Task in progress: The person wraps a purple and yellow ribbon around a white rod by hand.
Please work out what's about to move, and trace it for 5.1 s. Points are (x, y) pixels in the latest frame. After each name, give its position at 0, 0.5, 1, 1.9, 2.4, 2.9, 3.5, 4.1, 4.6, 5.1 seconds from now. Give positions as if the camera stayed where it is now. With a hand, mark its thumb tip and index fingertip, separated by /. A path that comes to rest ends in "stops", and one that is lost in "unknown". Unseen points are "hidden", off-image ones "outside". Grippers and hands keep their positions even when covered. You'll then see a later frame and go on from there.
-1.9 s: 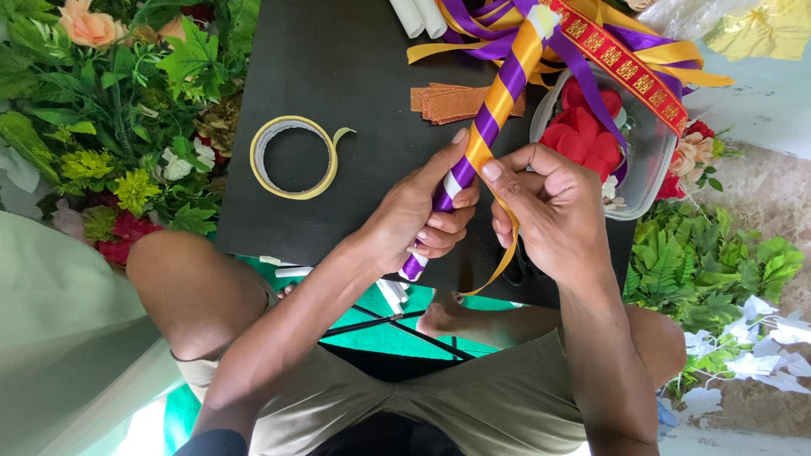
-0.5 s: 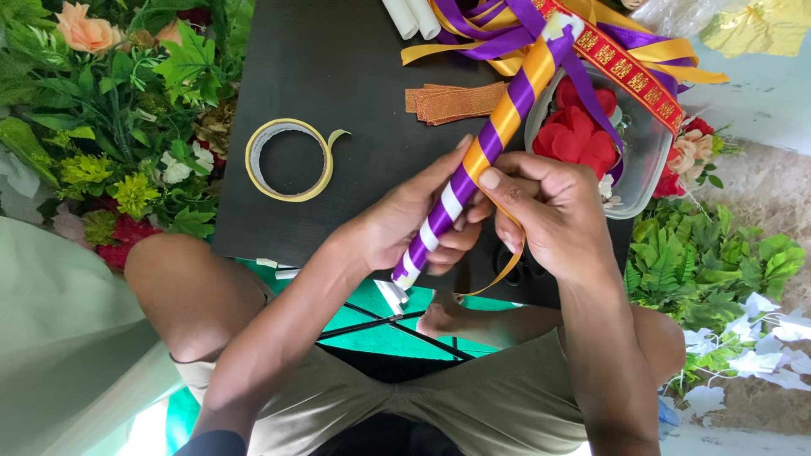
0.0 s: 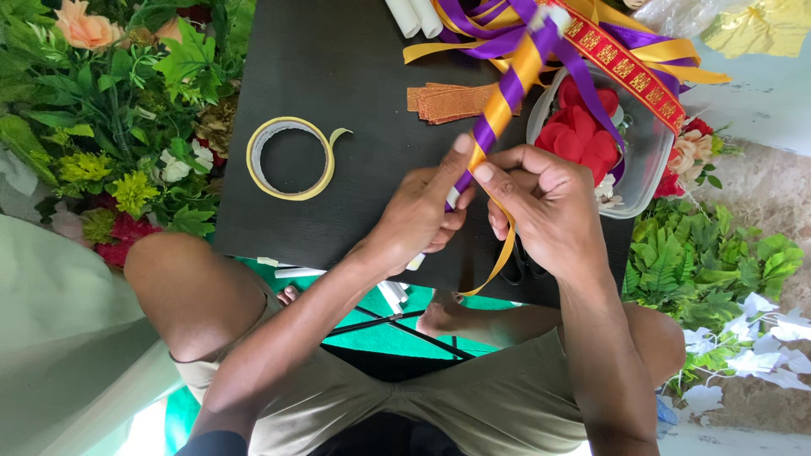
white rod wrapped in purple and yellow ribbon: (484, 137) (472, 130) (474, 132) (481, 140) (494, 124) (477, 125) (480, 130) (482, 133) (493, 134) (496, 118)
left hand: (465, 138)/(466, 204) (448, 121)/(456, 194) (445, 124)/(453, 197) (453, 135)/(451, 208) (472, 142)/(475, 205) (453, 126)/(458, 196) (448, 128)/(453, 199) (453, 135)/(450, 204) (463, 133)/(477, 213) (467, 140)/(467, 203)

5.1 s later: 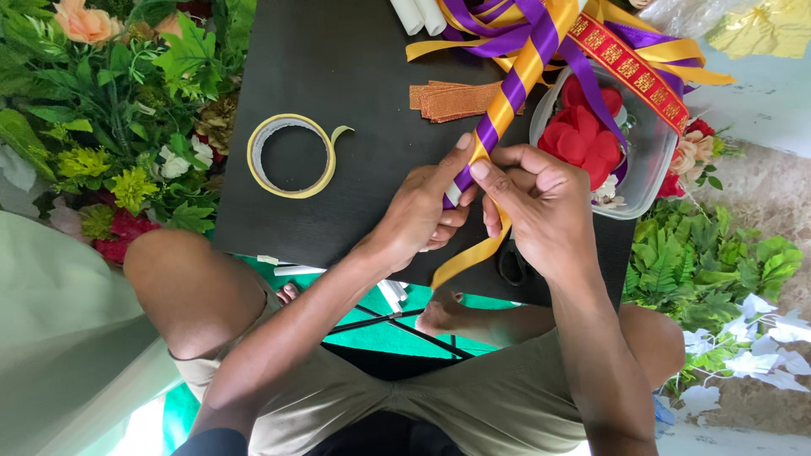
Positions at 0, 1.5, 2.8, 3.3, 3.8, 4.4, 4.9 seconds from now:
white rod wrapped in purple and yellow ribbon: (498, 117) (493, 130) (481, 121) (484, 125) (493, 126) (473, 131) (460, 127)
yellow satin ribbon: (502, 223) (506, 230) (502, 222) (502, 223) (507, 226) (492, 237) (501, 234)
left hand: (468, 138)/(468, 202) (458, 137)/(457, 214) (448, 125)/(452, 195) (450, 127)/(451, 195) (457, 138)/(453, 207) (471, 190)/(457, 178) (462, 176)/(455, 180)
right hand: (475, 165)/(473, 166) (471, 179)/(466, 185) (479, 175)/(478, 184) (476, 175)/(478, 184) (475, 181)/(466, 184) (457, 204)/(454, 204) (461, 201)/(466, 209)

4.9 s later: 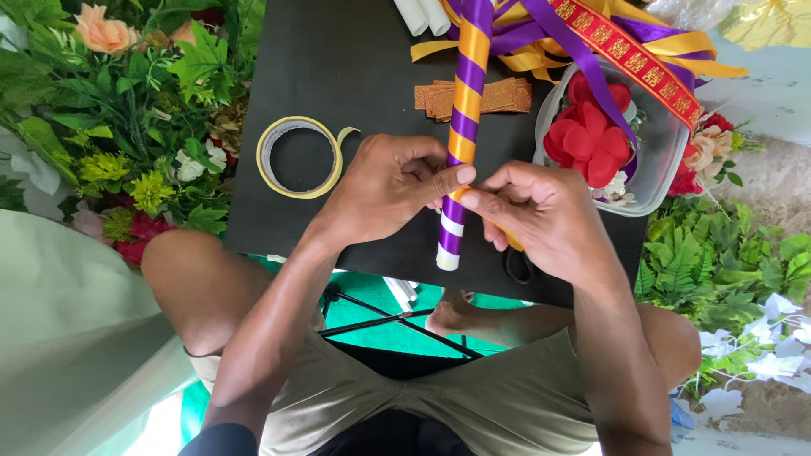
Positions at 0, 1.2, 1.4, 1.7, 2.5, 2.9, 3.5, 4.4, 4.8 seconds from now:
white rod wrapped in purple and yellow ribbon: (464, 127) (405, 126) (365, 113) (394, 128) (405, 134) stops
yellow satin ribbon: (507, 233) (496, 182) (471, 143) (515, 161) (527, 160) (537, 159) stops
left hand: (467, 176)/(460, 180) (460, 177)/(454, 162) (438, 161)/(428, 146) (471, 179)/(465, 171) (473, 186)/(465, 162) (463, 140)/(473, 162) (458, 157)/(462, 155) (467, 151)/(471, 173) (467, 154)/(463, 172)
right hand: (467, 201)/(471, 209) (522, 155)/(541, 133) (517, 184)/(498, 182) (491, 175)/(483, 187) (491, 166)/(483, 167) (490, 162)/(494, 172) (487, 171)/(482, 162) (493, 168)/(496, 164) (491, 169)/(496, 174)

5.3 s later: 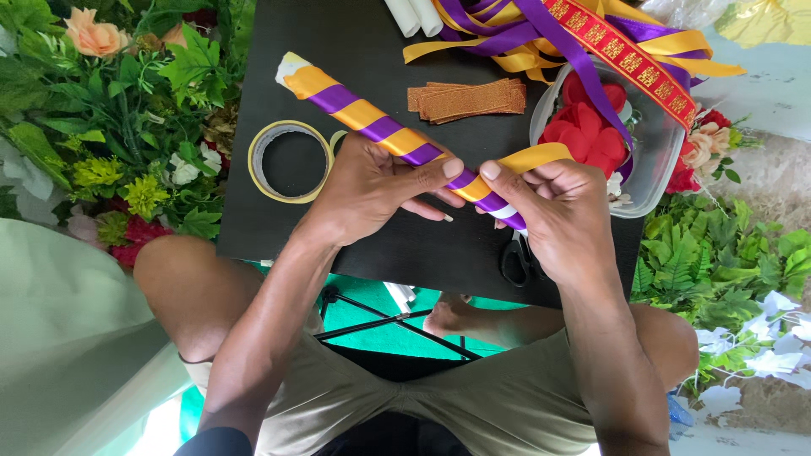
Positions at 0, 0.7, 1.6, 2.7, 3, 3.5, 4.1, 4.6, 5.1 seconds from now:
left hand: (458, 168)/(458, 169) (459, 146)/(463, 162) (457, 158)/(456, 154) (463, 158)/(457, 149) (459, 166)/(458, 153) (466, 152)/(463, 147) (464, 165)/(456, 158) (462, 169)/(459, 156) (473, 148)/(469, 156)

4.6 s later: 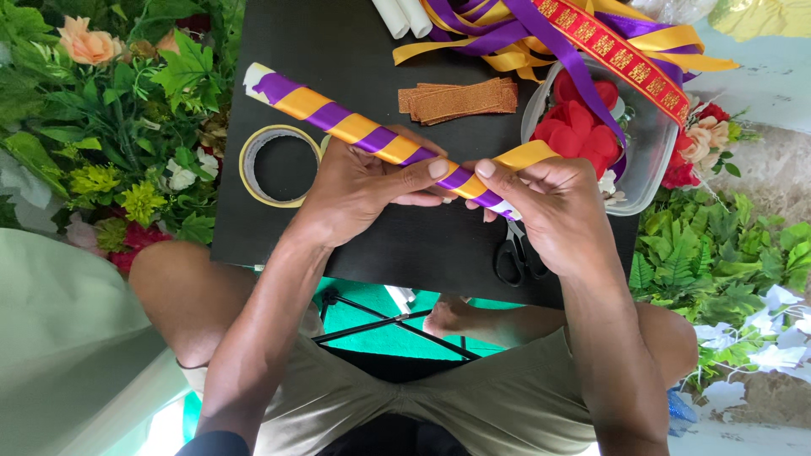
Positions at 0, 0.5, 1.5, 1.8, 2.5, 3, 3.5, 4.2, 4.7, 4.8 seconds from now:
yellow satin ribbon: (522, 155) (533, 154) (524, 149) (530, 149) (529, 151) (525, 146) (537, 145) (527, 154) (521, 158) (520, 160)
left hand: (451, 171)/(449, 158) (462, 150)/(459, 157) (456, 169)/(453, 154) (457, 160)/(458, 148) (461, 155)/(455, 155) (462, 159)/(459, 149) (463, 154)/(462, 150) (461, 169)/(455, 163) (458, 185)/(456, 167) (459, 185)/(457, 169)
right hand: (478, 174)/(473, 177) (487, 165)/(485, 166) (485, 166)/(477, 168) (493, 167)/(486, 168) (484, 169)/(477, 163) (496, 163)/(482, 163) (495, 159)/(487, 154) (489, 167)/(477, 160) (482, 176)/(475, 193) (483, 177)/(475, 195)

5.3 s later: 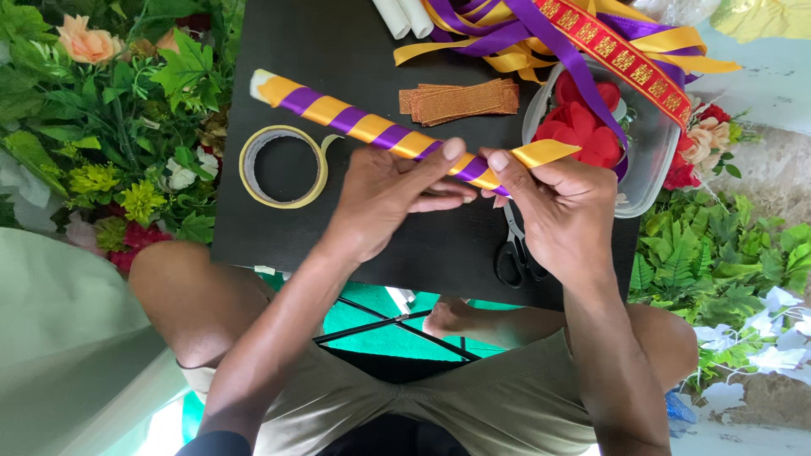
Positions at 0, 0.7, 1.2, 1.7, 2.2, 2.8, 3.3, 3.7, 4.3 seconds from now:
white rod wrapped in purple and yellow ribbon: (385, 134) (375, 140) (376, 144) (371, 145) (371, 152) (377, 140) (371, 141) (366, 144) (361, 148)
yellow satin ribbon: (537, 153) (524, 156) (526, 156) (524, 155) (522, 155) (522, 151) (519, 151) (519, 152) (510, 157)
left hand: (466, 155)/(466, 152) (462, 173)/(458, 158) (461, 177)/(461, 156) (464, 167)/(455, 165) (462, 182)/(456, 164) (474, 163)/(468, 164) (475, 163)/(467, 160) (470, 171)/(465, 156) (464, 170)/(457, 162)
right hand: (498, 162)/(491, 169) (488, 168)/(477, 178) (488, 173)/(480, 184) (487, 172)/(478, 162) (489, 171)/(476, 171) (486, 162)/(477, 172) (492, 154)/(478, 172) (499, 162)/(489, 188) (489, 168)/(478, 190)

